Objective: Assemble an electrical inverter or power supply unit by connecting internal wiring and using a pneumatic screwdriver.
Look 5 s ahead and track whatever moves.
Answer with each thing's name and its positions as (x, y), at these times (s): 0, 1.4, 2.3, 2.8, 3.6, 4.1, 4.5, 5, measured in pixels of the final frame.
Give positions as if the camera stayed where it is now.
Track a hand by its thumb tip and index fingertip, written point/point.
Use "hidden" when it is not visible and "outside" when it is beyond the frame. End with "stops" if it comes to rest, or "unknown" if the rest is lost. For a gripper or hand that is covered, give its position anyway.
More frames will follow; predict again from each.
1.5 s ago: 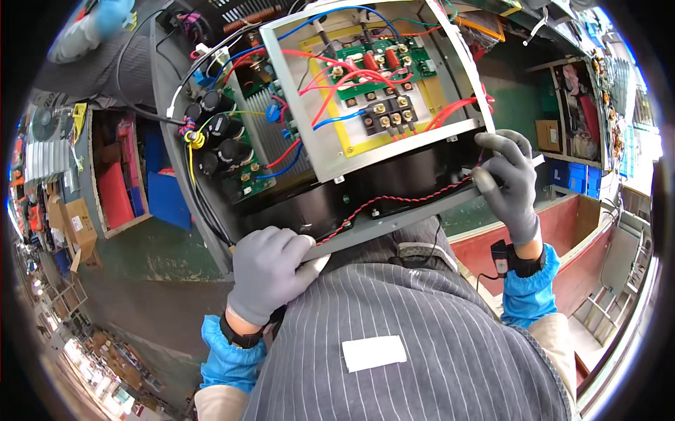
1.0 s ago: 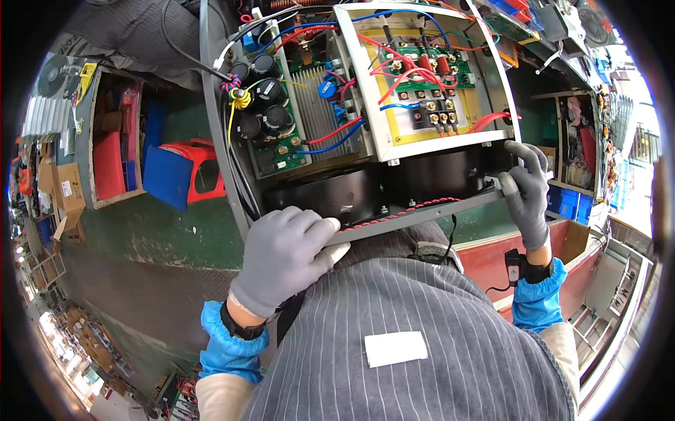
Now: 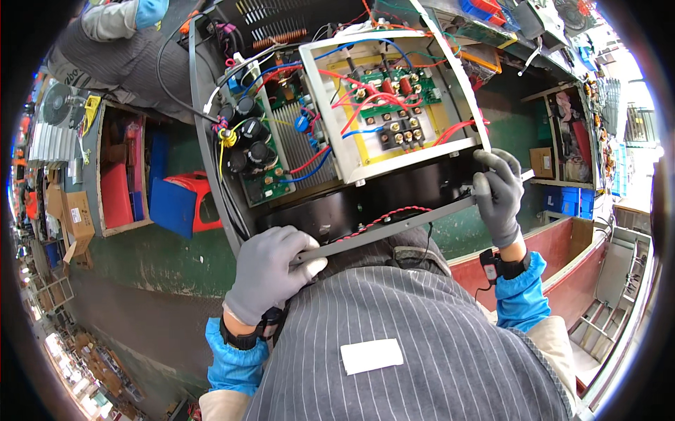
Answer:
red and black twisted wire: (392, 213) (384, 195) stops
left hand: (326, 265)/(309, 252) (300, 240)/(295, 226) (337, 257)/(334, 236) (344, 248)/(337, 216) unknown
right hand: (479, 176)/(482, 182) (475, 159)/(480, 134) (473, 144)/(468, 122) (493, 144)/(489, 123) (493, 150)/(492, 134) (493, 152)/(491, 135) (488, 140)/(492, 123) (487, 132)/(487, 112)

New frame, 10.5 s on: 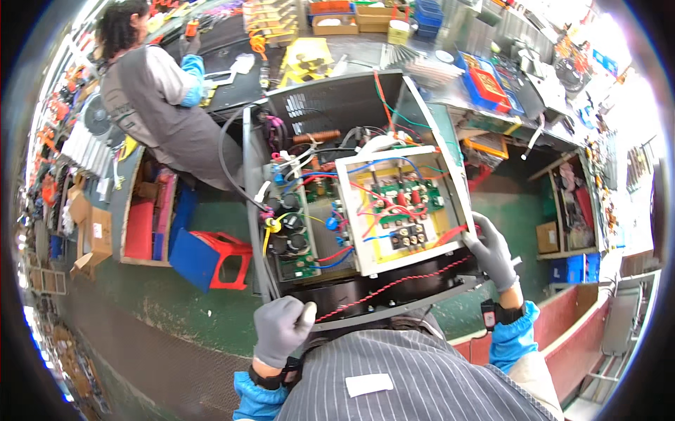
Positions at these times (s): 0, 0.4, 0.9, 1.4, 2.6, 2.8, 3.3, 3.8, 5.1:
left hand: (313, 306)/(300, 315) (315, 308)/(304, 316) (313, 307)/(301, 313) (313, 307)/(298, 315) (317, 306)/(306, 313) (319, 306)/(306, 313) (318, 306)/(305, 316) (313, 310)/(296, 322) (269, 235)/(271, 217)
right hand: (467, 237)/(470, 216) (474, 237)/(476, 218) (471, 235)/(474, 220) (480, 231)/(476, 220) (475, 234)/(475, 217) (480, 229)/(475, 217) (476, 232)/(475, 218) (472, 238)/(475, 217) (470, 238)/(474, 220)

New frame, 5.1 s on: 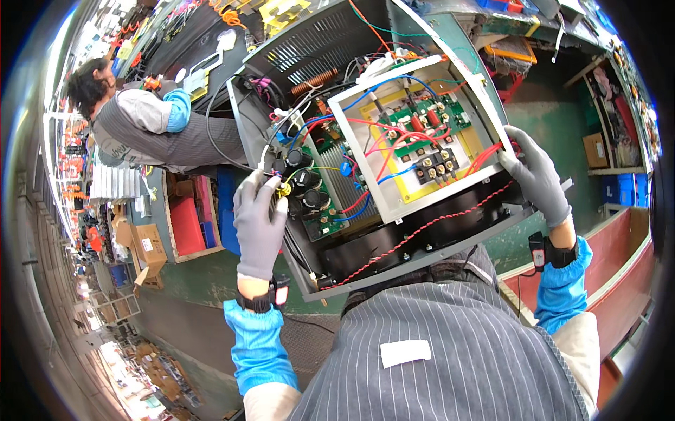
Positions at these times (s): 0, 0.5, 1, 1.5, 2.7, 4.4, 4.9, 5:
black cable with white connector: (209, 126) (229, 110) (241, 103) (253, 96) hidden hidden hidden hidden
left hand: (279, 200)/(275, 182) (288, 194)/(278, 182) (297, 201)/(286, 177) (344, 240)/(326, 243) (349, 235)/(343, 231) (328, 250)/(325, 244) stops
right hand: (505, 158)/(506, 135) (503, 158)/(505, 131) (503, 155)/(498, 129) (506, 145)/(503, 125) (508, 147)/(508, 125) (492, 162)/(494, 134) (498, 149)/(495, 133) (497, 148)/(494, 133)

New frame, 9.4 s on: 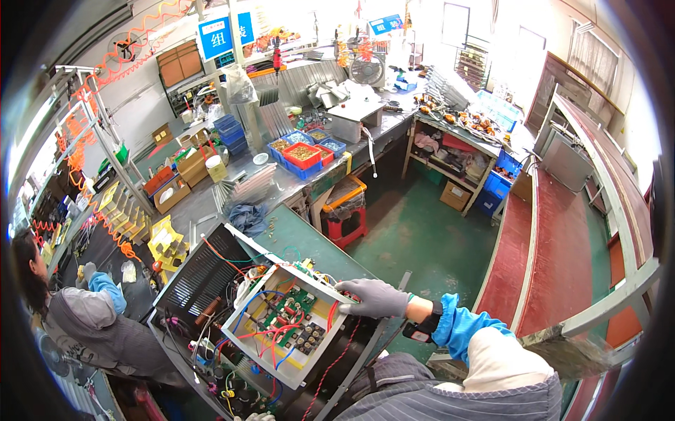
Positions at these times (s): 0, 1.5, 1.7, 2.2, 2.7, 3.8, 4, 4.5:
right hand: (342, 310)/(338, 289) (345, 310)/(341, 288) (346, 307)/(342, 287) (347, 301)/(342, 286) (348, 303)/(342, 287) (358, 288)/(347, 279) (351, 284)/(344, 274) (347, 287)/(342, 276)

